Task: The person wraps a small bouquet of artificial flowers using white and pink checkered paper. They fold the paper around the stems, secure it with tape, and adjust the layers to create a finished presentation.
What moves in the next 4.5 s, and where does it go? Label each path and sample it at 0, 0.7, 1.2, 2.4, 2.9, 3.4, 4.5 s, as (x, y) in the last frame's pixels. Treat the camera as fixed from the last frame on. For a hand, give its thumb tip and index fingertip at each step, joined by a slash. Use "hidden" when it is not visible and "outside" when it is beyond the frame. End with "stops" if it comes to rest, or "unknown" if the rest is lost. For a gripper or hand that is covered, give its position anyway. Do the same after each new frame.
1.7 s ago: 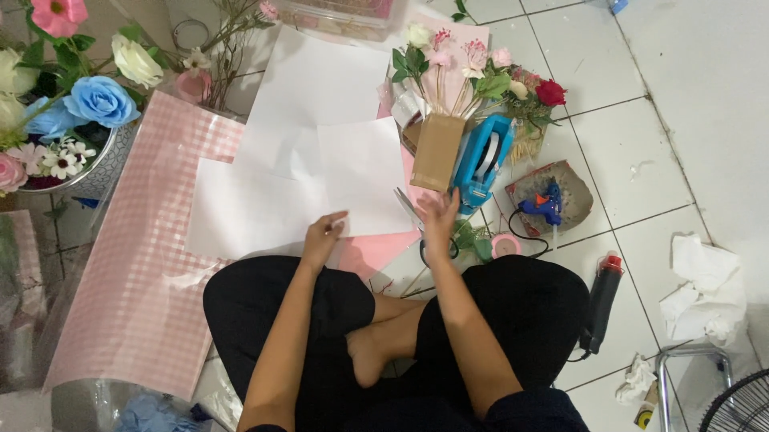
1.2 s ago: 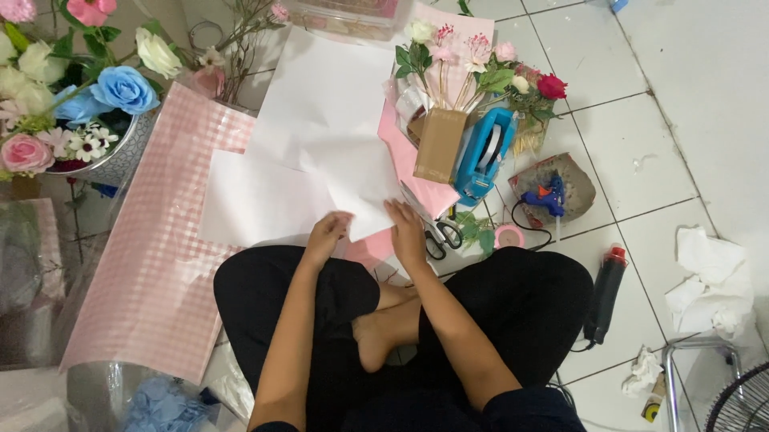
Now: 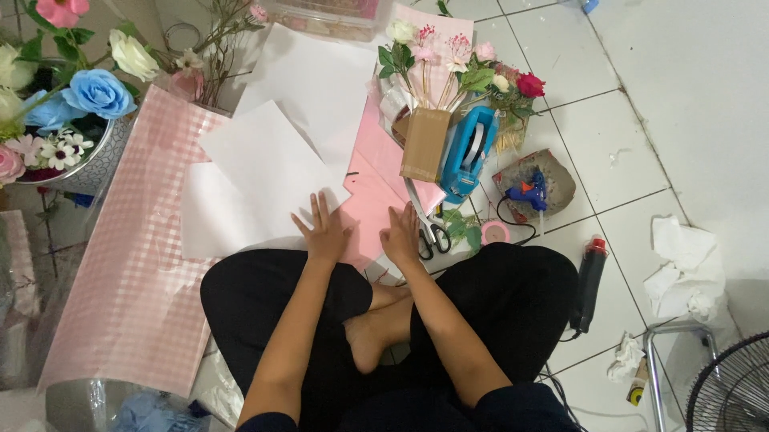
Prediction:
small white paper sheet: (272, 168) (242, 103) (230, 87) (328, 150) stops
small white paper sheet: (226, 216) (233, 177) (226, 174) (239, 203) stops
large white paper sheet: (315, 94) (317, 63) (297, 62) (316, 77) stops
translucent pink wrapping sheet: hidden (364, 149) (358, 143) (408, 208) (368, 216) (336, 211) (329, 208)
translucent pink wrapping sheet: hidden hidden hidden (409, 218) (373, 219) (414, 200) (391, 204)
left hand: (349, 227)/(337, 208) (316, 193)/(298, 176) (314, 192)/(292, 170) (337, 211)/(343, 212) (306, 218)/(301, 214) (286, 225)/(277, 224) (325, 231)/(313, 217)
right hand: (382, 233)/(391, 208) (382, 149)/(384, 134) (366, 130)/(369, 120) (435, 212)/(440, 194) (431, 223)/(428, 207) (449, 221)/(444, 207) (393, 252)/(404, 221)

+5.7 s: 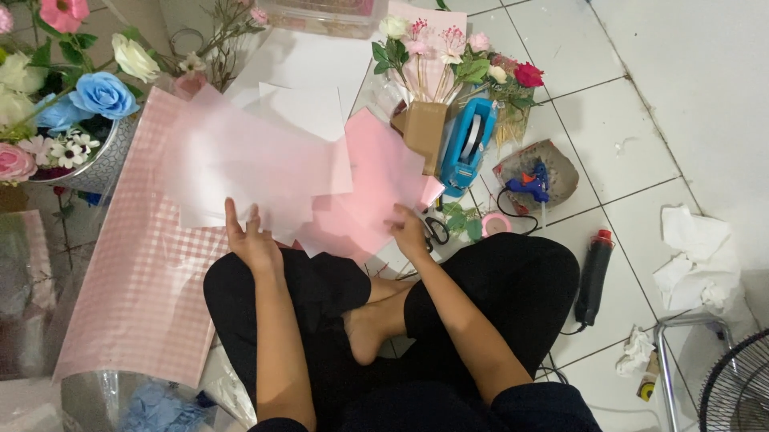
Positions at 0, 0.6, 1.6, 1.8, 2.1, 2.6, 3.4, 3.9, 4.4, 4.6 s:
translucent pink wrapping sheet: (250, 166) (343, 185) (345, 194) (348, 194) (343, 193) (344, 192) (349, 189) (348, 188) (367, 172) (353, 188)
translucent pink wrapping sheet: (363, 194) (279, 178) stops
left hand: (259, 221)/(225, 202) (322, 218)/(311, 204) (318, 221)/(321, 209) (318, 220)/(316, 208) (319, 222)/(297, 204) (331, 221)/(300, 202) (325, 224)/(311, 197) (330, 219)/(321, 196) (345, 208)/(323, 206) (334, 215)/(311, 213)
right hand: (392, 226)/(395, 204) (368, 240)/(367, 211) (392, 219)/(393, 224) (394, 222)/(393, 226) (370, 235)/(371, 238) (372, 231)/(372, 237) (371, 234)/(377, 228) (372, 233)/(360, 209) (407, 203)/(401, 205) (393, 211)/(393, 213)

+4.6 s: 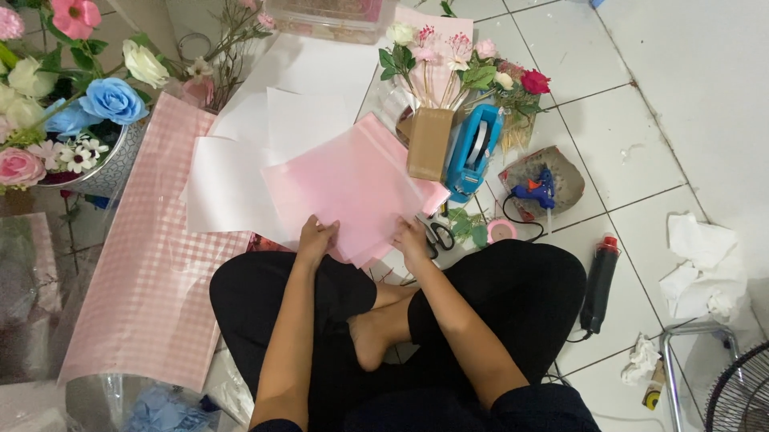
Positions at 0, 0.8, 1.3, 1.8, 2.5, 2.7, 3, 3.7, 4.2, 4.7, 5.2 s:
translucent pink wrapping sheet: (357, 192) (353, 193) (354, 193) (354, 192) (355, 191) (355, 192) (355, 192) (331, 202) (347, 218) (388, 192) (375, 200)
left hand: (338, 218)/(315, 216) (325, 224)/(303, 203) (320, 217)/(303, 195) (320, 222)/(306, 198) (325, 222)/(306, 197) (326, 222)/(307, 197) (325, 222)/(306, 198) (299, 221)/(296, 193) (308, 206)/(339, 199) (329, 197)/(331, 213) (344, 228)/(338, 227)
right hand: (397, 215)/(397, 217) (408, 221)/(416, 212) (414, 218)/(415, 215) (413, 220)/(414, 215) (414, 220)/(414, 214) (413, 220)/(413, 215) (413, 219)/(413, 214) (408, 216)/(410, 210) (367, 195)/(368, 193) (412, 190)/(425, 185) (410, 207)/(413, 221)

